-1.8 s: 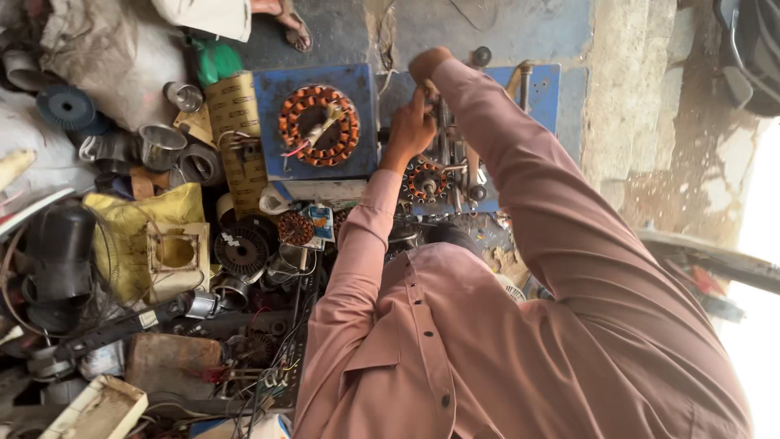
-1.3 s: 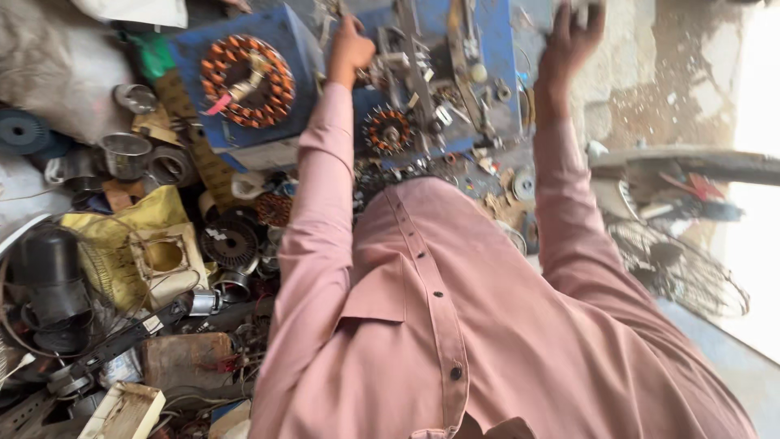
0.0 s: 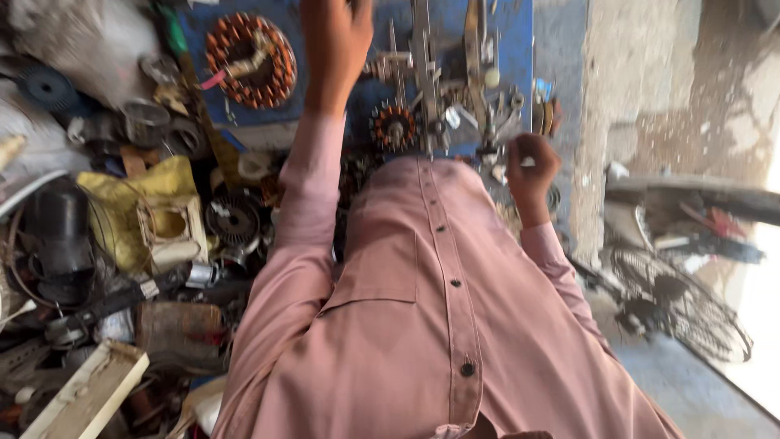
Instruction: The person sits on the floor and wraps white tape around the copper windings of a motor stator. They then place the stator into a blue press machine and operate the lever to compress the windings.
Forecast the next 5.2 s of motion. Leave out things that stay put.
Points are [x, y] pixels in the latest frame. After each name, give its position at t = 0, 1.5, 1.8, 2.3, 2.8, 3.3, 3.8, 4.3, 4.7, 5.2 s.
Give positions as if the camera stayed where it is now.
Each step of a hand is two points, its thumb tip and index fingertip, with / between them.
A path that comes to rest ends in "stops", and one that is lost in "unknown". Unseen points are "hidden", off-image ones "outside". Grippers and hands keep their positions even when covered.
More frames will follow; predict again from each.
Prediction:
triangular metal guide bracket: hidden [400, 77] [400, 90] [342, 165] [334, 215] [375, 178] [366, 190] hidden hidden hidden
left hand: outside [389, 79]/[389, 86] [393, 101]/[390, 104] [340, 157]/[331, 153] [341, 220]/[328, 208] [380, 181]/[375, 173] [370, 187]/[364, 180] [441, 143]/[433, 143] [442, 142]/[431, 137] [441, 138]/[425, 134]
right hand: [512, 144]/[516, 144] [399, 111]/[396, 106] [395, 143]/[389, 140] [369, 182]/[363, 172] [358, 223]/[353, 212] [455, 220]/[459, 212] [404, 140]/[411, 136] [483, 259]/[482, 261] [478, 250]/[478, 248] [474, 235]/[477, 230]

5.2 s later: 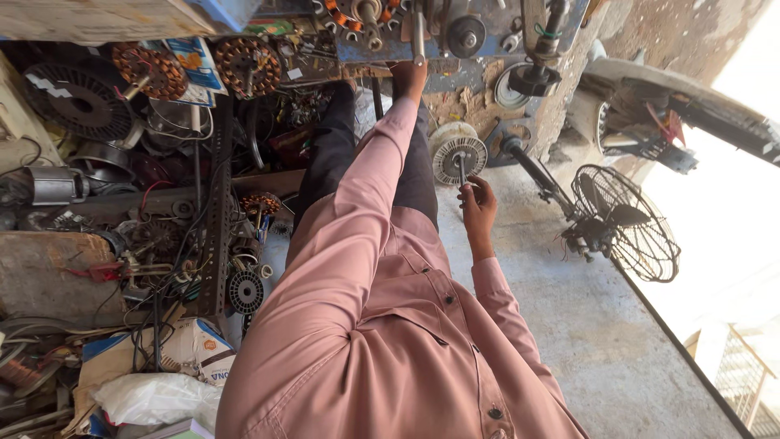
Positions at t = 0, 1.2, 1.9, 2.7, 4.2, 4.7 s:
small copper-wound stator with shaft: [362, 11] [380, 70] [346, 107] [359, 172] outside outside
left hand: [432, 40]/[410, 30] [326, 162]/[319, 145] [288, 93]/[347, 81] [394, 225]/[355, 155] outside outside
right hand: [466, 185]/[468, 176] [382, 111]/[400, 93] [373, 119]/[381, 122] [386, 205]/[371, 176] outside outside

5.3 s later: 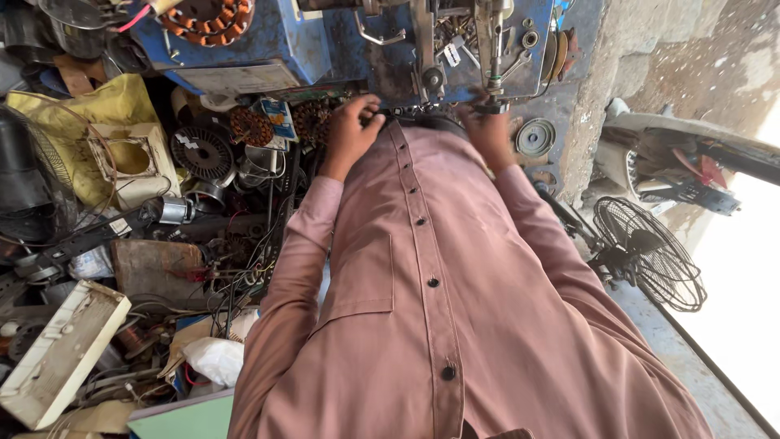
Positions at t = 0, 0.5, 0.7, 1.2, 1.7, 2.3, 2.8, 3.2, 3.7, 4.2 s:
triangular metal guide bracket: hidden [429, 119] [447, 125] [398, 194] [369, 223] [391, 140] [379, 136] [362, 116] [386, 99] [375, 107]
left hand: [381, 116]/[377, 100] [381, 149]/[379, 133] [362, 159]/[359, 144] [374, 179]/[373, 170] [349, 235]/[346, 229] [343, 177]/[351, 155] [365, 155]/[358, 134] [338, 128]/[346, 123] [372, 101]/[372, 98] [362, 111]/[324, 61]
right hand: [461, 109]/[471, 90] [434, 131]/[438, 116] [449, 137]/[462, 128] [398, 214]/[401, 184] [349, 257]/[358, 221] [388, 151]/[396, 142] [377, 158]/[382, 138] [410, 128]/[416, 105] [408, 94]/[400, 63] [405, 84]/[399, 77]

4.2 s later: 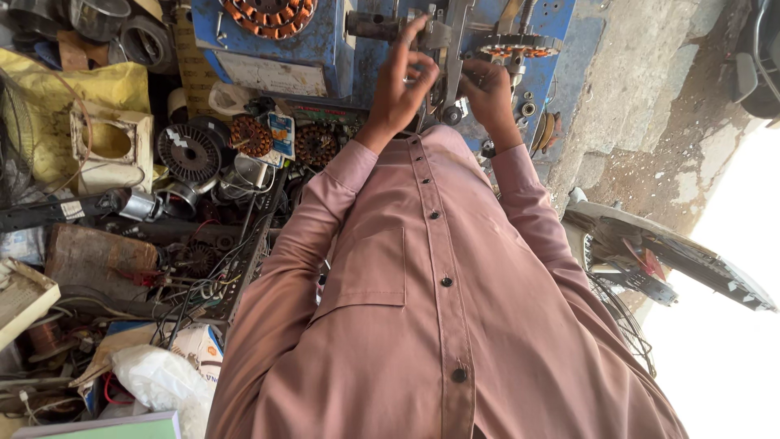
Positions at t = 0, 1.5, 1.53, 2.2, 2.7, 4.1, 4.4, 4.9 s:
triangular metal guide bracket: hidden hidden hidden hidden hidden [414, 110] [388, 115] [428, 111]
left hand: [435, 69]/[418, 19] [414, 89]/[411, 72] [414, 89]/[413, 73] [412, 82]/[414, 74] [409, 69]/[413, 67] [401, 104]/[406, 90] [382, 115]/[385, 100] [419, 102]/[417, 80]
right hand: [457, 74]/[453, 68] [459, 75]/[463, 66] [460, 74]/[464, 66] [461, 67]/[461, 70] [457, 60]/[459, 59] [487, 116]/[489, 107] [470, 127]/[469, 118] [436, 117]/[430, 116]

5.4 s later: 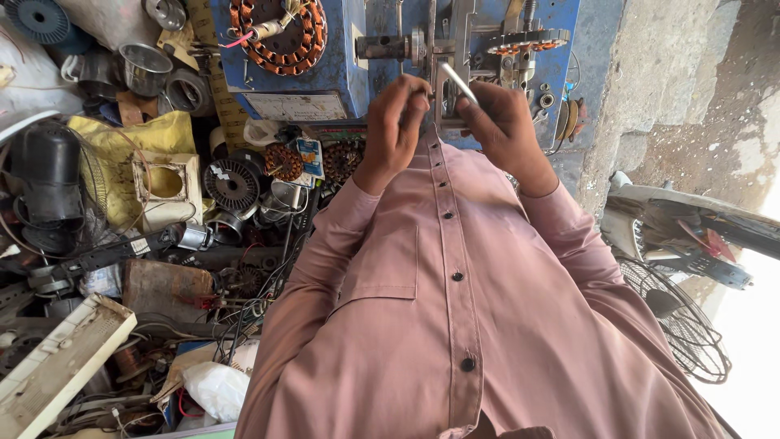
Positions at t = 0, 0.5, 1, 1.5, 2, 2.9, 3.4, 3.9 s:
triangular metal guide bracket: [456, 85] [425, 3] outside outside [446, 7] [454, 4] hidden hidden
left hand: [422, 95]/[424, 88] outside outside outside [440, 5]/[428, 7] [426, 6]/outside unknown
right hand: [460, 100]/[459, 114] [488, 19]/outside [460, 4]/outside [468, 3]/outside [461, 16]/outside [471, 18]/outside [468, 19]/[462, 27] [468, 24]/[460, 35]

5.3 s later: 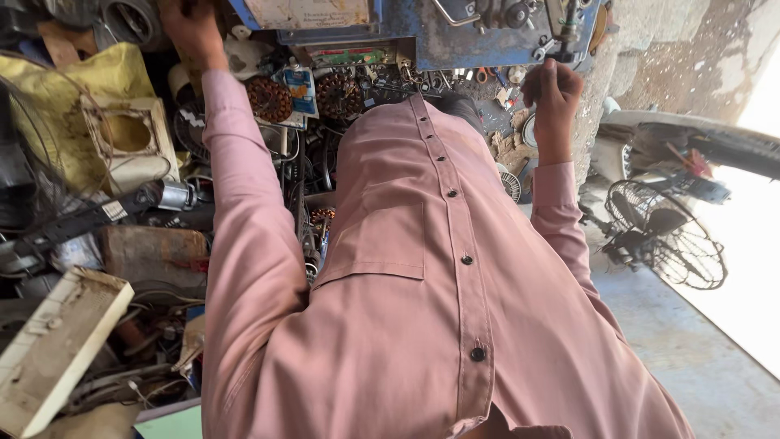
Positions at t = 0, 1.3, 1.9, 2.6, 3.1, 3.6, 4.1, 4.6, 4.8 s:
right hand: [550, 61]/[533, 81] outside outside outside [599, 29]/outside [629, 19]/outside [618, 37]/outside [637, 30]/outside [638, 20]/[620, 14]

